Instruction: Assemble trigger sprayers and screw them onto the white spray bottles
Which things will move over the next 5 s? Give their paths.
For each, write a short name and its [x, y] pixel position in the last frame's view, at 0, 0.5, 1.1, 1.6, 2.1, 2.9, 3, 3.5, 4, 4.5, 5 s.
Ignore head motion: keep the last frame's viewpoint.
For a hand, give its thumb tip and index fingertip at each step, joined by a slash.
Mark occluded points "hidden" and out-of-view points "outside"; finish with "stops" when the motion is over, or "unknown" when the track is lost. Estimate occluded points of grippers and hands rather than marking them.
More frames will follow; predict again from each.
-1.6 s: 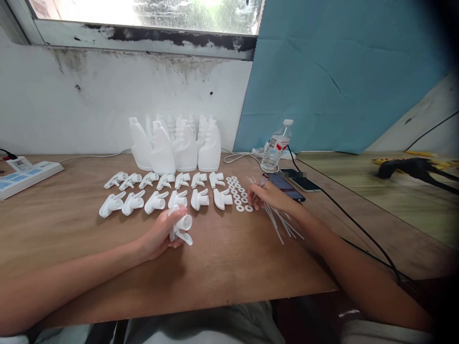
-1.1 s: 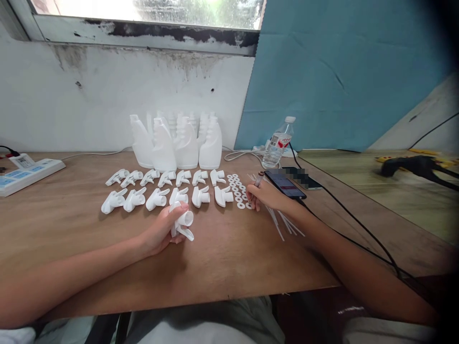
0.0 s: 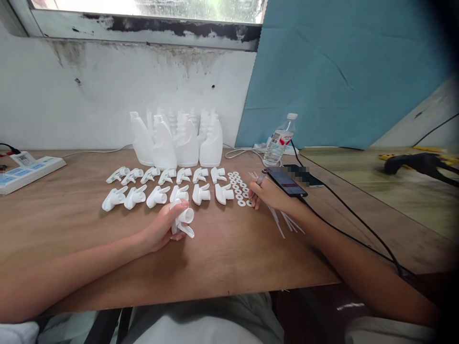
gray utility knife: [259, 182] [264, 178] [266, 177] [265, 178] [262, 180] [263, 179] [261, 179] [267, 174] [265, 177] stops
right hand: [247, 190]/[250, 194] [252, 182]/[253, 189] [253, 182]/[253, 188] [249, 183]/[252, 190] [248, 186]/[251, 193] [249, 186]/[252, 193] [248, 186]/[250, 192] [250, 179]/[252, 191] [248, 181]/[253, 194] [248, 177]/[255, 195] [249, 183]/[253, 195]

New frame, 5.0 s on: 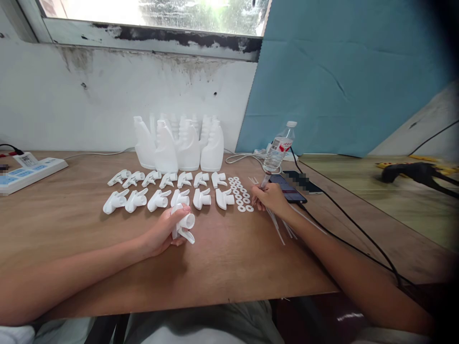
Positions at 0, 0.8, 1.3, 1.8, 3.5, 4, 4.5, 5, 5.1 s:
white trigger sprayer head: [184, 226] [184, 226] [140, 214] [97, 203] stops
gray utility knife: [263, 184] [279, 177] [270, 180] [269, 193] hidden hidden hidden hidden hidden
right hand: [250, 189]/[253, 201] [260, 177]/[261, 193] [258, 178]/[260, 190] [258, 189]/[254, 187] [258, 195]/[242, 192] [257, 195]/[240, 190] [256, 195]/[241, 191] [255, 196]/[245, 197] [258, 197]/[250, 201]

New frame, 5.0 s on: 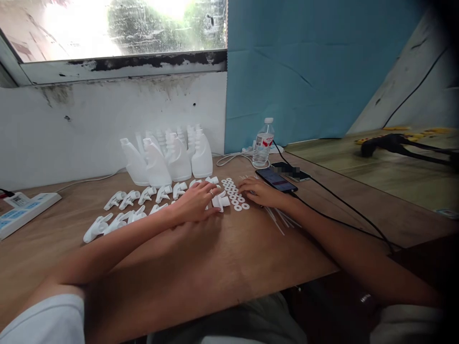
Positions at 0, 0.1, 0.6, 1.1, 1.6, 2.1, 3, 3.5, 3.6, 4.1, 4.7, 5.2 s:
white trigger sprayer head: [221, 202] [222, 202] [226, 226] [221, 220] [220, 224] [220, 226] [223, 222] [223, 222] [222, 222] [222, 225] [223, 223] [221, 221]
white ring gasket: [245, 206] [245, 206] [245, 207] [222, 213] [220, 219] [221, 220] [222, 221] [223, 222] [223, 222] [223, 223] [223, 221] hidden
thin translucent dip tube: hidden hidden hidden hidden hidden hidden hidden [275, 191] [269, 184] [255, 169] [252, 173] [225, 202]
left hand: [220, 210]/[222, 194] [227, 212]/[227, 193] [229, 234]/[232, 221] [223, 229]/[221, 212] [222, 228]/[221, 222] [220, 228]/[221, 226] [220, 231]/[219, 224] [223, 229]/[224, 225] [224, 230]/[224, 222] [225, 233]/[228, 218] [226, 230]/[229, 216] [226, 229]/[226, 220]
right hand: [248, 194]/[239, 197] [251, 195]/[245, 200] [247, 209]/[248, 208] [232, 210]/[225, 210] [233, 220]/[224, 225] [230, 221]/[216, 220] [265, 198]/[276, 199] [268, 187]/[276, 191] [265, 183]/[272, 187] [233, 202]/[231, 200] [226, 212]/[224, 216] [220, 215]/[228, 220]

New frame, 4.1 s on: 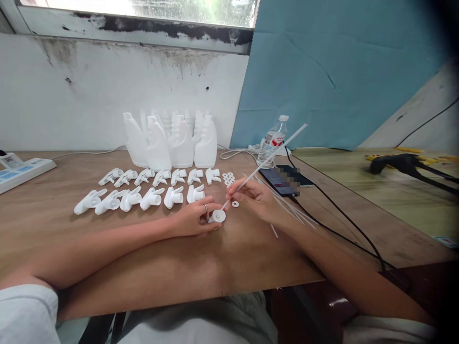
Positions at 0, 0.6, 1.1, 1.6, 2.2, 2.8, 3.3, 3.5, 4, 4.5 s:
white trigger sprayer head: [217, 217] [217, 216] [216, 214] [218, 182] [314, 48] [317, 36] [290, 55] [258, 64] [247, 77] [221, 133]
thin translucent dip tube: [264, 164] [260, 168] [225, 195] [133, 157] [221, 86] [209, 52] [209, 75] [225, 102] hidden hidden
white plastic spray bottle: [136, 142] [136, 142] [136, 142] [136, 142] [136, 145] [119, 98] [143, 103] [182, 133] [212, 173] [214, 193]
left hand: [220, 226]/[225, 211] [221, 223]/[226, 209] [221, 222]/[222, 213] [215, 191]/[216, 179] [133, 128]/[114, 116] [134, 114]/[112, 85] [159, 121]/[150, 87] [186, 150]/[180, 112] [236, 183]/[211, 145] [224, 197]/[216, 167]
right hand: [234, 196]/[232, 193] [224, 205]/[222, 209] [217, 207]/[224, 213] [227, 183]/[219, 175] [293, 58]/[318, 49] [295, 53]/[323, 48] [274, 66]/[292, 63] [252, 84]/[259, 74] [248, 98]/[246, 90] [229, 160]/[224, 141]

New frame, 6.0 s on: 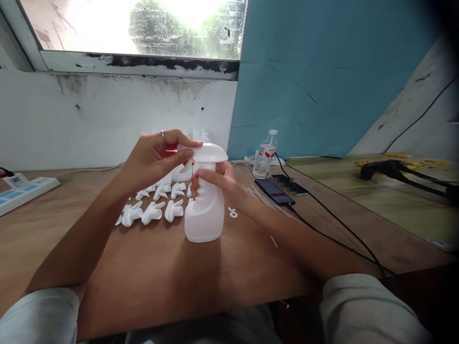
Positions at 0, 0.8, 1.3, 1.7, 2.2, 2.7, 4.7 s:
white trigger sprayer head: [208, 154] [211, 155] [212, 156] [209, 155] [210, 153] [232, 135] outside
white plastic spray bottle: [204, 208] [204, 209] [205, 209] [204, 209] [206, 208] [205, 201] [29, 177]
left hand: [196, 154]/[199, 149] [194, 154]/[198, 150] [194, 155]/[198, 151] [194, 154]/[197, 150] [164, 149]/[170, 122] [190, 214]/[194, 198] [49, 191]/[13, 198]
right hand: [203, 172]/[198, 172] [202, 172]/[195, 177] [207, 171]/[198, 174] [203, 177]/[192, 176] [199, 180]/[190, 173] [209, 163]/[198, 144] [241, 191]/[236, 188]

